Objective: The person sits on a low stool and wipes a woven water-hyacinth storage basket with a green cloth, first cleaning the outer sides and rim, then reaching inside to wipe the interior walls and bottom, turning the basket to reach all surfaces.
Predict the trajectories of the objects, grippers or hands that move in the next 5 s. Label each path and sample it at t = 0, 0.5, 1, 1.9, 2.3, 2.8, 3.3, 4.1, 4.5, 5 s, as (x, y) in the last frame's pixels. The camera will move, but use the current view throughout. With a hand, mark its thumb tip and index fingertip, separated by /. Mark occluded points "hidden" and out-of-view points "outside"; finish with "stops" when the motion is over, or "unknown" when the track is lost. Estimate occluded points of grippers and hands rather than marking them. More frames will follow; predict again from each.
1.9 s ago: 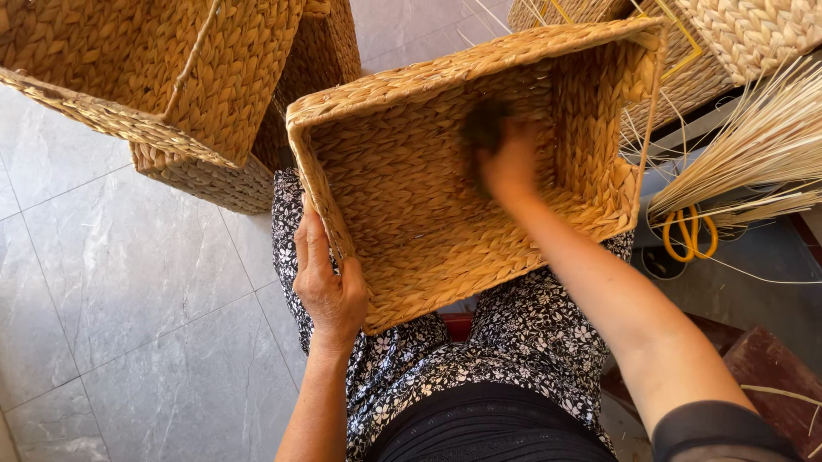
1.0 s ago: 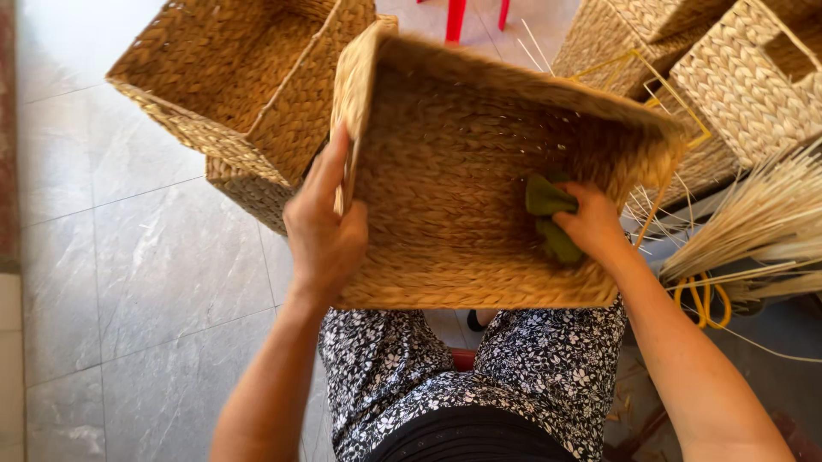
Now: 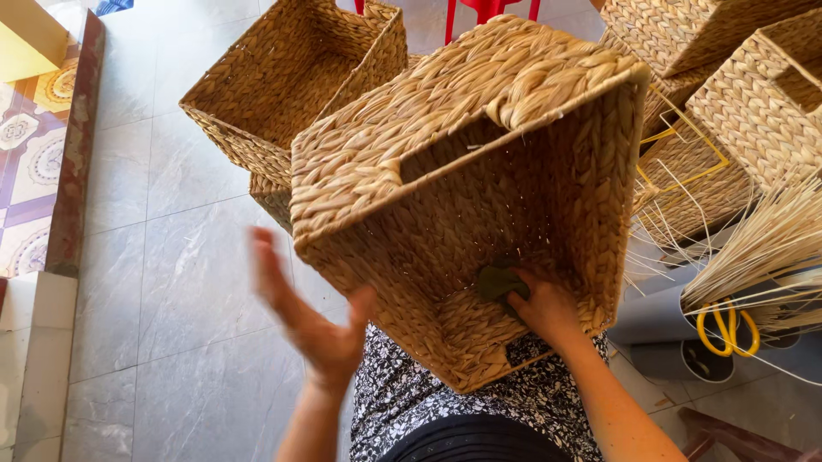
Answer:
rectangular woven storage basket: (475, 205) (535, 208) (504, 196) (507, 195) (512, 202) (507, 207) (511, 202) (520, 193) (523, 197) (514, 193)
green cloth: (498, 285) (466, 302) (502, 286) (521, 283) (453, 316) (517, 287) (455, 312) (455, 300) (514, 281) (465, 296)
left hand: (371, 280)/(261, 241) (430, 218)/(396, 141) (410, 236)/(370, 175) (420, 268)/(397, 206) (420, 278)/(402, 217) (419, 277)/(399, 218) (422, 276)/(403, 219) (422, 272)/(407, 214) (429, 271)/(412, 212) (424, 264)/(405, 206)
right hand: (510, 296)/(513, 268) (479, 308)/(476, 283) (514, 298)/(510, 282) (524, 284)/(532, 271) (439, 326)/(439, 310) (525, 299)/(534, 286) (455, 326)/(454, 310) (440, 317)/(440, 299) (516, 288)/(525, 277) (472, 309)/(466, 287)

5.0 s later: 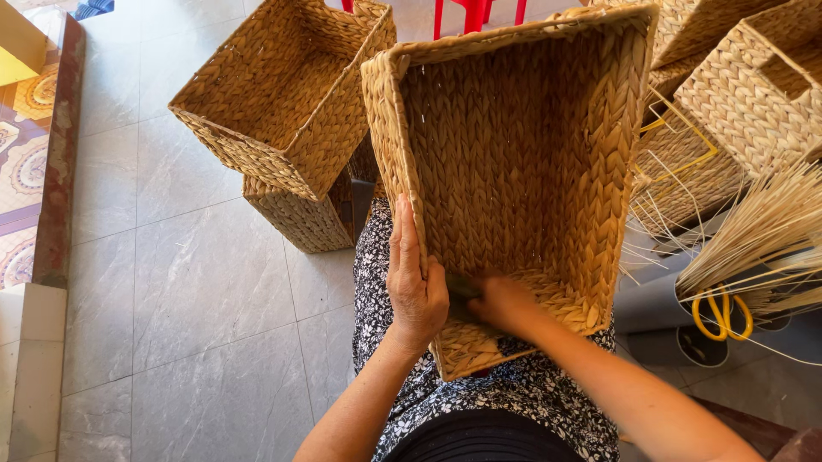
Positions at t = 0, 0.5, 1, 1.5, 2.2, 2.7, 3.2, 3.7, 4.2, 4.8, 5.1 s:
rectangular woven storage basket: (511, 186) (519, 192) (510, 185) (516, 190) (519, 180) (515, 181) (531, 173) (530, 194) (534, 192) (526, 215) (532, 233)
green cloth: (464, 291) (473, 284) (504, 277) (510, 276) (519, 273) (515, 274) (506, 276) (489, 287) (474, 286) (424, 274) (398, 299)
left hand: (423, 260)/(402, 202) (430, 255)/(415, 197) (426, 254)/(405, 198) (425, 259)/(408, 201) (392, 299)/(387, 277) (488, 375)/(485, 356) (488, 310)/(488, 305) (495, 307)/(464, 290) (468, 312)/(448, 304) (367, 254)/(358, 225) (365, 276)/(355, 234)
right hand: (471, 304)/(464, 283) (477, 296)/(484, 286) (514, 288)/(517, 277) (439, 323)/(440, 307) (525, 279)/(531, 265) (521, 277)/(527, 261) (508, 275)/(509, 263) (491, 285)/(490, 282) (474, 281)/(469, 278) (428, 274)/(427, 258) (399, 322)/(407, 286)

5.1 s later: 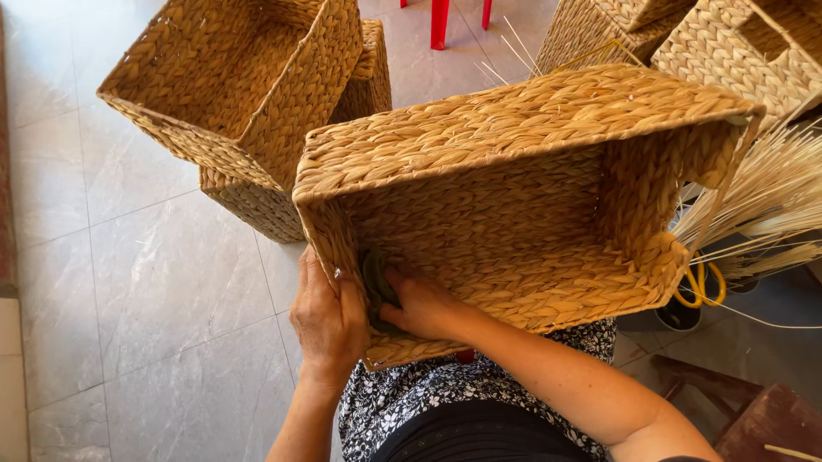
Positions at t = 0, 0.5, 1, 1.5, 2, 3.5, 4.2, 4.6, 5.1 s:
rectangular woven storage basket: (514, 216) (524, 235) (532, 236) stops
green cloth: (378, 289) (455, 265) (477, 262) (488, 254) (532, 250) (449, 261) (554, 243) (434, 274) (528, 248)
left hand: (338, 273)/(324, 228) (357, 279)/(336, 222) (364, 280)/(345, 222) (365, 277)/(344, 221) (367, 277)/(350, 218) (367, 276)/(349, 216) (371, 277)/(354, 220) (366, 271)/(349, 218) (366, 269)/(347, 213)
right hand: (380, 312)/(386, 274) (468, 278)/(464, 255) (480, 272)/(493, 266) (492, 270)/(494, 253) (530, 267)/(546, 253) (454, 285)/(456, 261) (553, 257)/(566, 231) (441, 295)/(444, 270) (533, 265)/(539, 245)

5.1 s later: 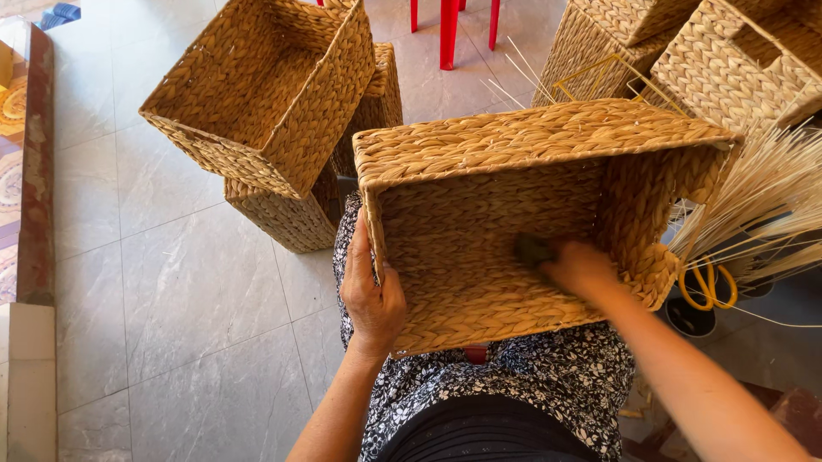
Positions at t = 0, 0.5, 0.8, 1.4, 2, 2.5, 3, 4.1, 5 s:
green cloth: (536, 253) (501, 257) (407, 287) (556, 244) (401, 298) (553, 262) (412, 296) (437, 272) (418, 290)
right hand: (541, 269)/(547, 250) (503, 277)/(511, 256) (402, 311)/(402, 283) (550, 264)/(563, 234) (424, 324)/(408, 300) (554, 280)/(561, 260) (420, 317)/(413, 285) (447, 291)/(447, 261) (421, 304)/(417, 279)

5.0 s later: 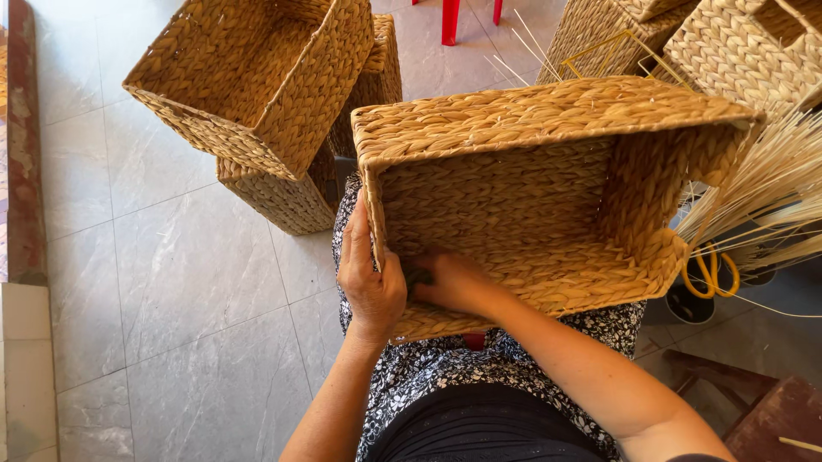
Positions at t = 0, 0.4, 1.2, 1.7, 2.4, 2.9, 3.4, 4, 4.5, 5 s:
rectangular woven storage basket: (539, 205) (543, 208) (551, 206) (551, 208) (550, 204) (542, 208) (550, 204) (512, 163) (508, 151) (463, 173)
green cloth: (416, 275) (579, 238) (479, 253) (505, 245) (560, 233) (413, 290) (575, 233) (517, 252) (466, 250) (463, 252)
left hand: (375, 250)/(360, 192) (382, 251)/(368, 192) (379, 252)/(365, 194) (380, 248)/(367, 189) (382, 251)/(367, 192) (373, 251)/(359, 194) (386, 265)/(357, 215) (363, 178)/(388, 120) (486, 18)/outside (376, 179)/(269, 120)
right hand: (420, 289)/(416, 264) (575, 246)/(587, 229) (490, 266)/(490, 245) (512, 258)/(516, 240) (562, 243)/(566, 221) (417, 301)/(409, 276) (574, 240)/(584, 223) (515, 254)/(519, 230) (476, 261)/(478, 238) (472, 263)/(475, 242)

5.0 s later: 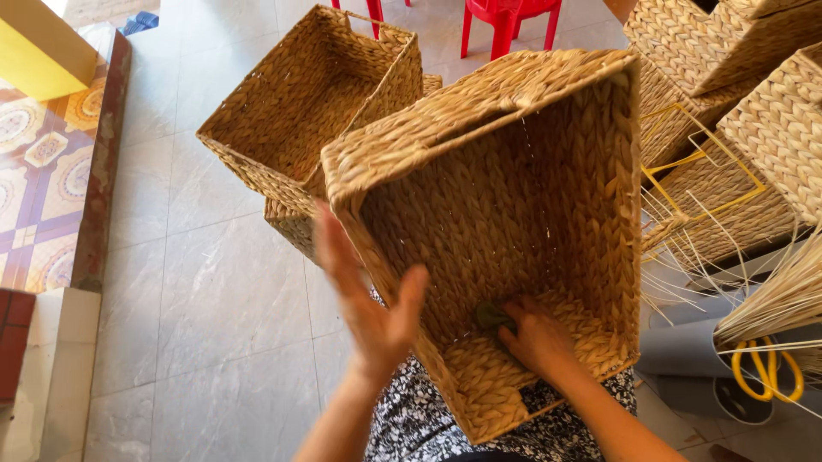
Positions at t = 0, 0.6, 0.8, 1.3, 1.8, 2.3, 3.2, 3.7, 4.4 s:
rectangular woven storage basket: (501, 237) (530, 225) (522, 227) (529, 231) (527, 231) (507, 246) (549, 283) (545, 303) (547, 295)
green cloth: (495, 318) (477, 336) (537, 304) (460, 351) (504, 325) (478, 348) (636, 242) (468, 246) (588, 260)
left hand: (416, 265)/(323, 211) (440, 274)/(416, 197) (429, 282)/(396, 207) (431, 287)/(399, 216) (432, 285)/(399, 214) (456, 165)/(442, 89) (384, 261)/(383, 195) (397, 292)/(387, 252) (405, 293)/(399, 245)
right hand: (502, 331)/(507, 308) (477, 352)/(465, 322) (546, 322)/(550, 303) (457, 371)/(452, 347) (515, 347)/(514, 322) (493, 369)/(489, 340) (633, 252)/(641, 222) (458, 269)/(470, 234) (602, 278)/(598, 238)

